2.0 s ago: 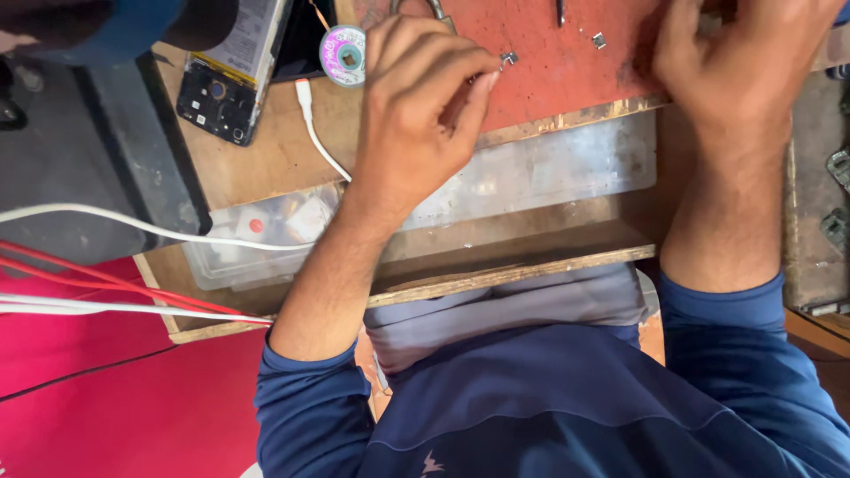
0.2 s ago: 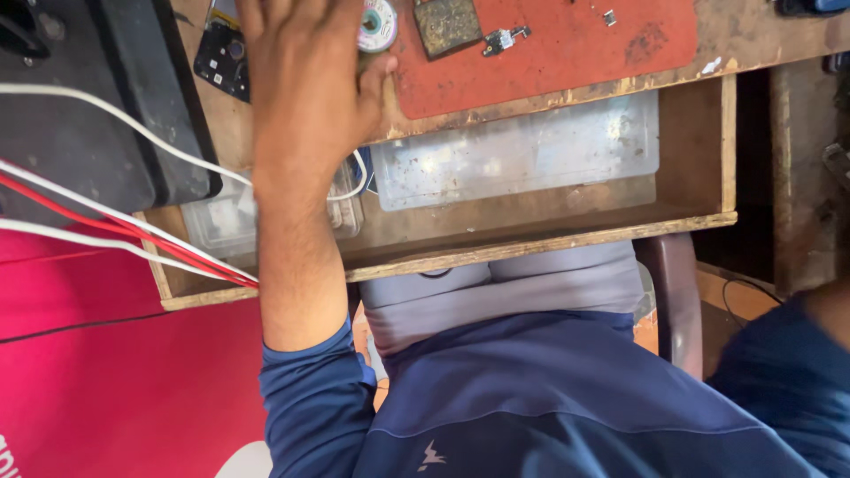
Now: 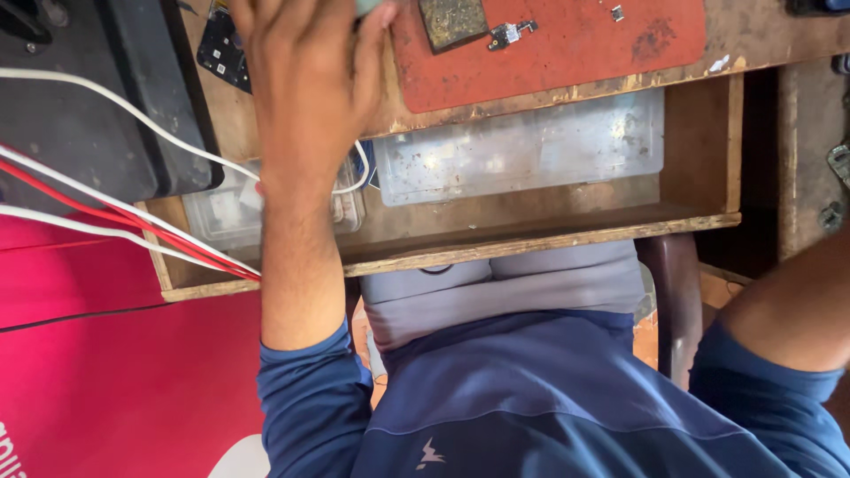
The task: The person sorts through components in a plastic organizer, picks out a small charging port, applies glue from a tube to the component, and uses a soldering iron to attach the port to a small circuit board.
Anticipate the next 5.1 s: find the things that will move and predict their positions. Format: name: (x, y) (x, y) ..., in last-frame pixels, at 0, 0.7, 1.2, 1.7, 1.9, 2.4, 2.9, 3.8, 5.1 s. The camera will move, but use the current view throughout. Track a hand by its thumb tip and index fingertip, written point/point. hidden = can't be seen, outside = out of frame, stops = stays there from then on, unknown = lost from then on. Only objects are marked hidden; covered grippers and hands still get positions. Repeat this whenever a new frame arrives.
mint-green desoldering wick spool: (408, 38) (495, 121) (493, 163) (486, 178) (481, 179) (481, 134) (481, 87) hidden hidden
gray soldering iron: hidden (651, 124) (638, 139) (657, 125) (653, 133) (652, 127) (727, 87) (686, 64) (679, 78)
right hand: (632, 97)/(688, 31) (562, 125)/(607, 74) (552, 132)/(587, 91) (573, 128)/(595, 81) (578, 139)/(589, 95) (560, 106)/(597, 74) (614, 11)/outside (606, 34)/(620, 26) (599, 52)/(610, 37)

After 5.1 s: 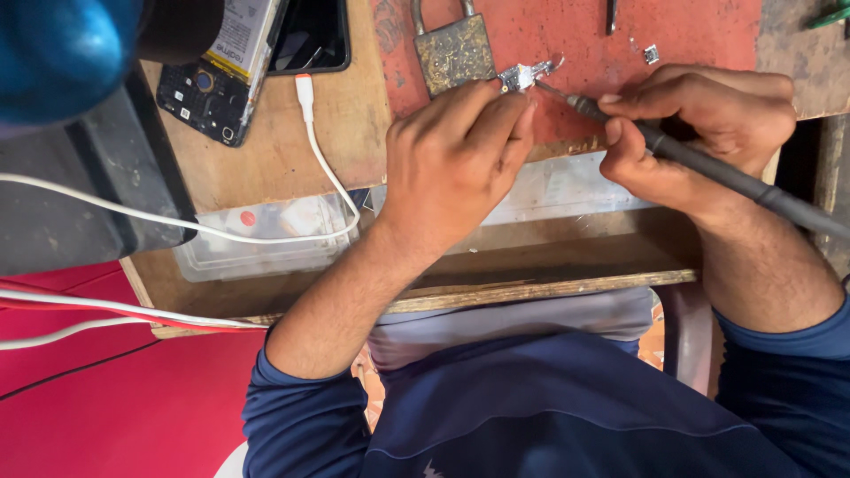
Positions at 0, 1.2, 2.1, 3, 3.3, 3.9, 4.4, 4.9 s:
gray soldering iron: (701, 162) (660, 125) (700, 161) (696, 162) (695, 166) (709, 163) (697, 167) (690, 168)
left hand: (528, 112)/(513, 110) (521, 101)/(513, 94) (524, 105)/(514, 93) (523, 107)/(514, 98) (523, 113)/(512, 110) (527, 114)/(515, 111) (528, 109)/(518, 100) (523, 115)/(513, 98)
right hand: (615, 122)/(628, 105) (603, 70)/(617, 38) (618, 110)/(636, 112) (609, 112)/(628, 109) (608, 119)/(625, 112) (625, 122)/(643, 115) (615, 119)/(627, 115) (605, 117)/(623, 117)

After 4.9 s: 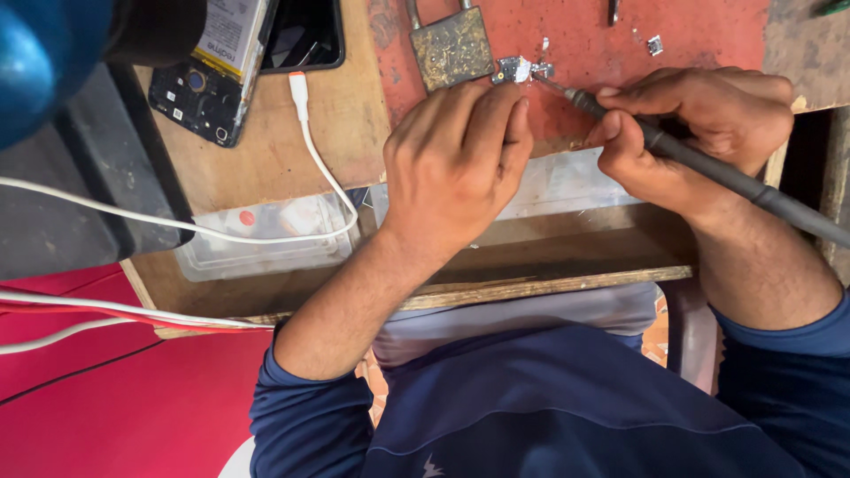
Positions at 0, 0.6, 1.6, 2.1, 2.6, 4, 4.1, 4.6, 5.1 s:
gray soldering iron: (699, 161) (698, 166) (714, 165) (699, 168) (715, 162) (689, 169) (688, 169) (697, 176) (722, 167)
left hand: (522, 106)/(512, 90) (522, 110)/(516, 97) (526, 104)/(519, 101) (523, 104)/(517, 97) (524, 100)/(518, 92) (528, 97)/(519, 92) (531, 99)/(522, 93) (535, 107)/(528, 98) (533, 108)/(526, 101)
right hand: (610, 107)/(628, 106) (607, 118)/(629, 107) (630, 111)/(646, 107) (611, 121)/(632, 110) (637, 112)/(654, 106) (606, 123)/(628, 111) (608, 121)/(630, 111) (611, 125)/(633, 111) (641, 115)/(660, 110)

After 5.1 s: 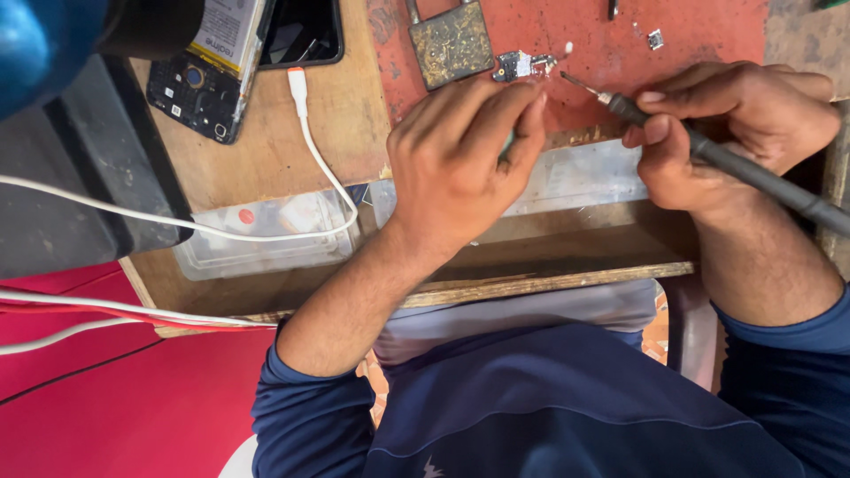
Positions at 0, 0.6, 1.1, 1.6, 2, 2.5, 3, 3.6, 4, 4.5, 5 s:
mint-green desoldering wick spool: (506, 145) hidden hidden hidden hidden (504, 140) (506, 137) (509, 140) (508, 135) (507, 128) (506, 120)
gray soldering iron: (724, 161) (697, 162) (690, 163) (696, 167) (698, 174) (704, 169) (687, 174) (710, 170) (703, 165) (697, 166) (690, 165)
left hand: (533, 101)/(527, 94) (532, 96)/(526, 85) (529, 96)/(520, 86) (536, 99)/(530, 88) (533, 106)/(527, 101) (523, 104)/(516, 102) (522, 100)/(513, 103) (529, 103)/(522, 100) (534, 94)/(528, 87) (533, 99)/(525, 90) (523, 84)/(518, 56)
right hand: (643, 108)/(662, 103) (613, 112)/(635, 103) (613, 114)/(634, 105) (622, 116)/(643, 105) (618, 121)/(638, 106) (620, 123)/(642, 108) (599, 124)/(625, 105) (626, 121)/(652, 107) (623, 113)/(645, 102) (617, 118)/(642, 107) (610, 113)/(635, 109)

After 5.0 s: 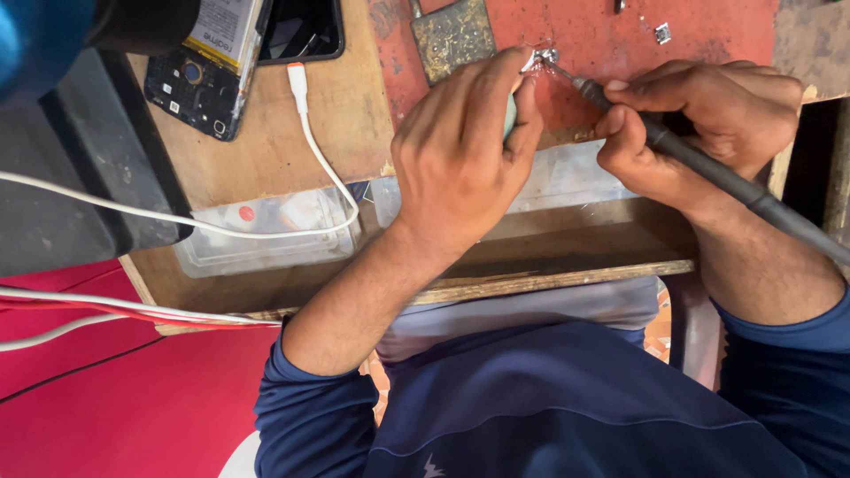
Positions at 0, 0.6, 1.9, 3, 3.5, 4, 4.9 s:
gray soldering iron: (696, 161) (698, 163) (714, 165) (699, 174) (715, 172) (720, 171) (721, 178)
left hand: (525, 79)/(520, 49) (527, 83)/(531, 49) (535, 89)/(536, 69) (533, 91)/(537, 52) (526, 96)/(524, 58) (534, 88)/(532, 47) (532, 87)/(529, 61)
right hand: (614, 108)/(640, 103) (620, 107)/(641, 101) (637, 111)/(657, 101) (615, 120)/(640, 103) (635, 121)/(657, 109) (643, 112)/(668, 101) (643, 119)/(667, 105)

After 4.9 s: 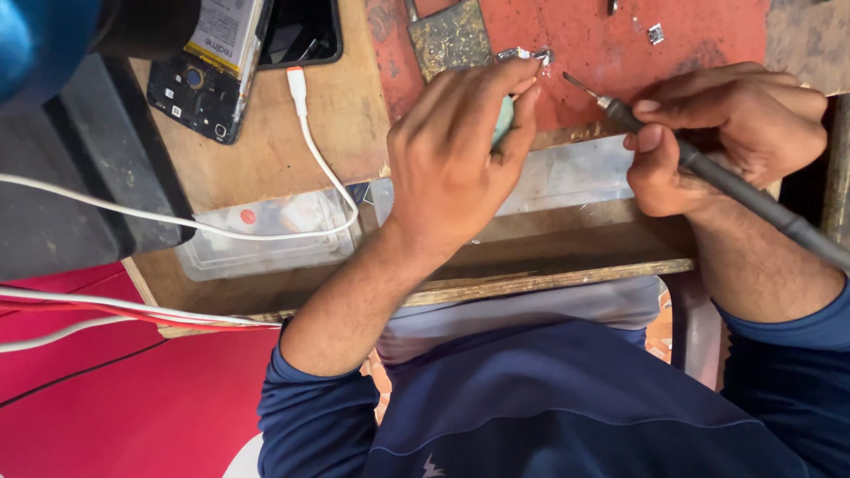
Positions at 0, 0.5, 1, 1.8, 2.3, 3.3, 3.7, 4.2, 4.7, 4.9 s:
gray soldering iron: (717, 178) (699, 173) (697, 174) (706, 175) (699, 168) (702, 172) (698, 170) (688, 171) stops
right hand: (640, 120)/(663, 107) (622, 117)/(642, 104) (615, 115)/(636, 105) (626, 124)/(648, 111) (621, 117)/(647, 106) (621, 120)/(643, 106) (620, 117)/(646, 103) (608, 111)/(636, 105) stops

